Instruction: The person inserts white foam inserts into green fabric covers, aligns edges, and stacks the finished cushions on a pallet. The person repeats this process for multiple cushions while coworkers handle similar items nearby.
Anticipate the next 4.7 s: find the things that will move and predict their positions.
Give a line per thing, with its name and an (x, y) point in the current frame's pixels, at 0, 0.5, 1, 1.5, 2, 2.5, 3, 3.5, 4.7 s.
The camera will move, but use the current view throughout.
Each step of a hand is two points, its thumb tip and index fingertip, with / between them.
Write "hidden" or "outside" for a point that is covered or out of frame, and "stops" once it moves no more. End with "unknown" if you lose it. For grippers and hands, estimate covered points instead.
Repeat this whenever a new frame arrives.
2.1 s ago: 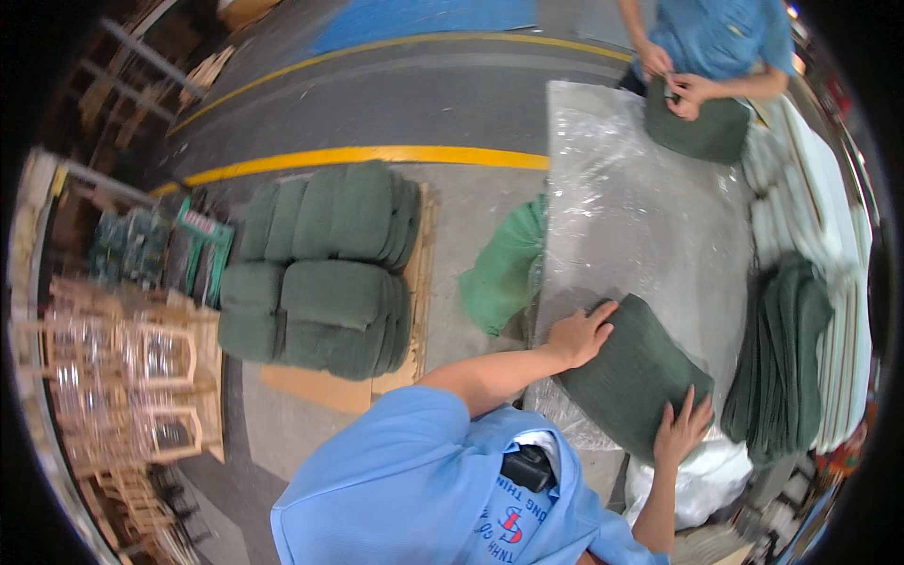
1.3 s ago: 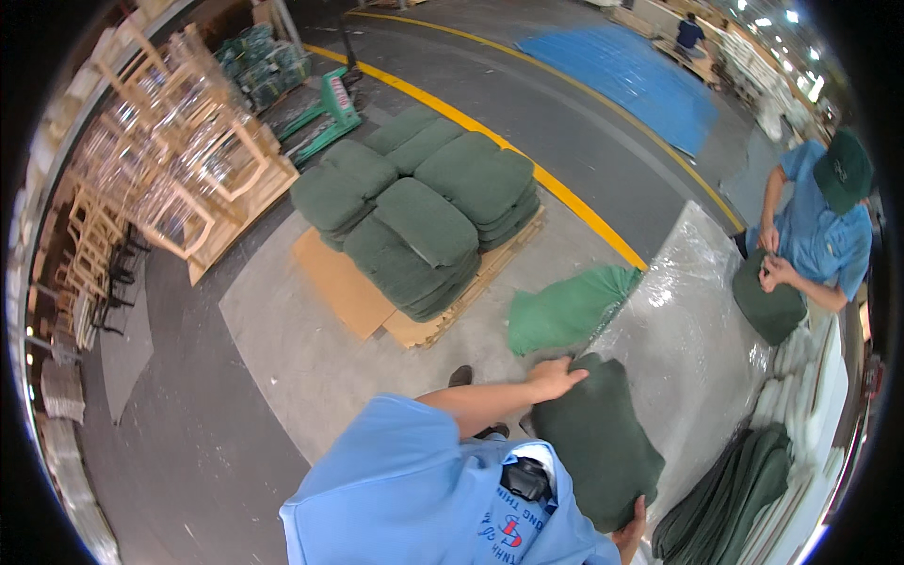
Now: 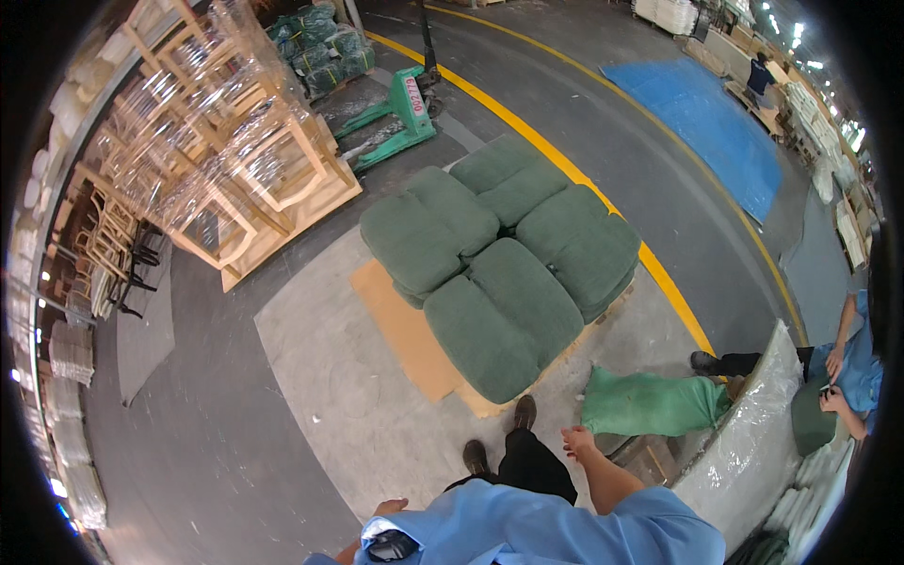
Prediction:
left hand: (418, 495)/(413, 488) (482, 361)/(462, 369) (482, 347)/(468, 350) (477, 360)/(460, 355) (454, 444)/(448, 449) (562, 455)/(559, 450) outside outside/(669, 563) unknown
right hand: (559, 429)/(570, 425) (569, 338)/(579, 344) (571, 327)/(578, 329) (567, 367)/(577, 365) (581, 523)/(581, 517) unknown

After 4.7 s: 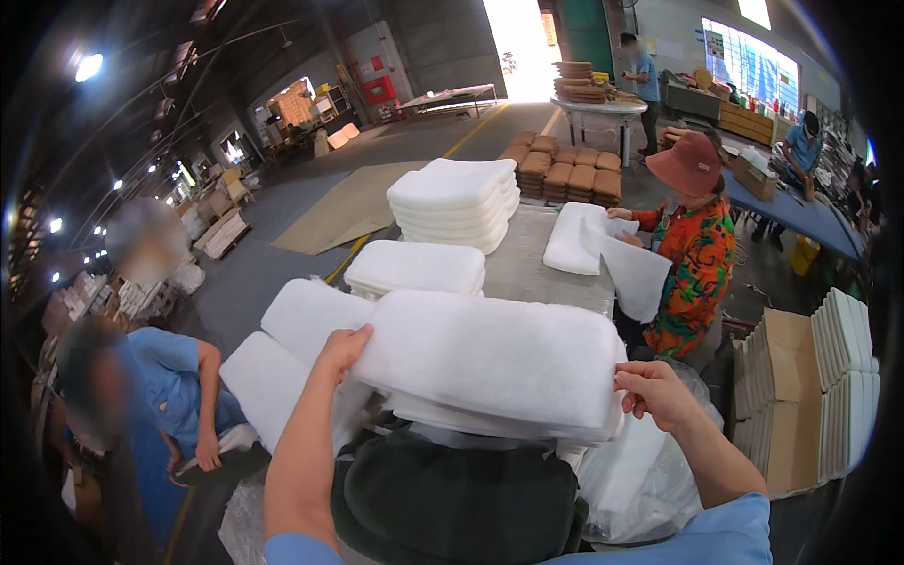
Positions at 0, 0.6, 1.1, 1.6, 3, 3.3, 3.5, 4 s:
white foam insert: (487, 357) (382, 503) outside outside outside stops
left hand: (368, 327)/(367, 342) (258, 522)/(275, 529) outside outside outside outside outside outside
right hand: (619, 374)/(608, 377) (570, 478)/(556, 440) outside outside outside (425, 554)/outside (421, 557)/outside outside

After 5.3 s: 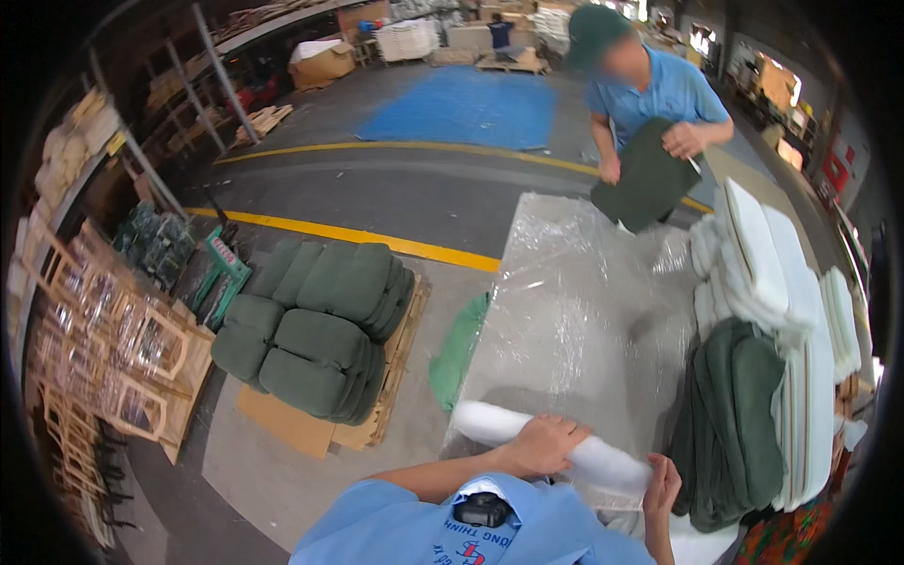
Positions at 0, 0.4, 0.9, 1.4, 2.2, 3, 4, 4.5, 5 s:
white foam insert: (554, 444) (538, 440) (543, 452) (536, 466) (541, 460) (545, 444) (536, 447) stops
green fabric cover: (756, 412) (756, 412) (756, 412) (751, 419) (759, 417) (623, 339) (618, 369) (598, 403) (619, 422)
left hand: (570, 463)/(588, 430) (568, 467)/(577, 440) (548, 473)/(552, 445) (529, 481)/(547, 459) (541, 477)/(554, 456) (555, 456)/(561, 430) (541, 374)/(545, 363) (526, 416)/(576, 405) (605, 416)/(633, 404)
right hand: (657, 460)/(654, 456) (619, 448)/(619, 434) (698, 448)/(704, 437) (714, 401)/(734, 386) (739, 401)/(741, 393) (713, 321)/(700, 306) (676, 402)/(677, 384) (656, 383)/(659, 369) (665, 392)/(665, 384)

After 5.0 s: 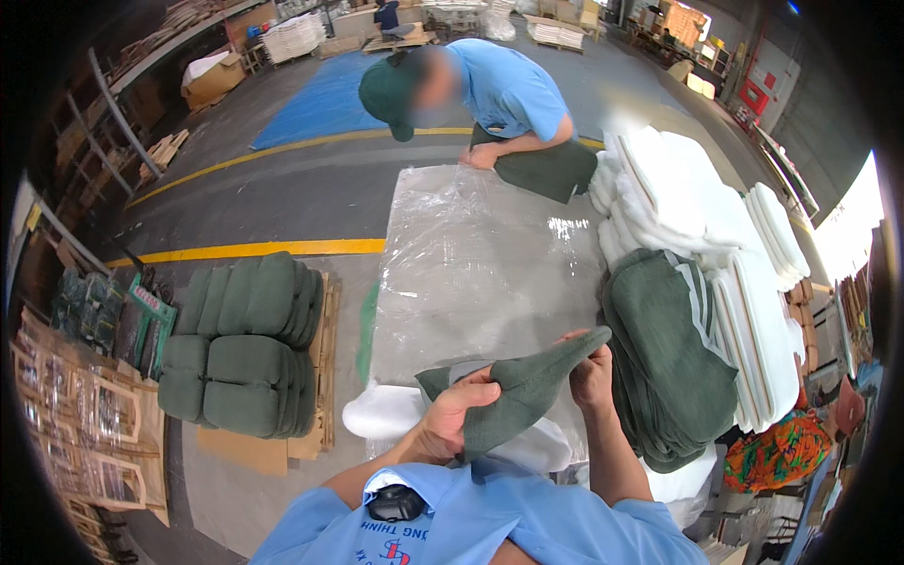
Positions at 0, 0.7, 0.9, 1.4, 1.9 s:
white foam insert: (459, 428) (459, 428) (459, 428) (459, 428) (433, 414)
green fabric cover: (520, 388) (551, 409) (557, 419) (514, 403) (488, 409)
left hand: (485, 391)/(520, 371) (474, 431)/(528, 420) (462, 417)/(503, 417) (422, 393)/(439, 402) (398, 420)/(395, 408)
right hand: (569, 347)/(568, 338) (613, 353)/(611, 346) (674, 374)/(676, 366) (438, 375)/(434, 378) (419, 402)/(420, 412)

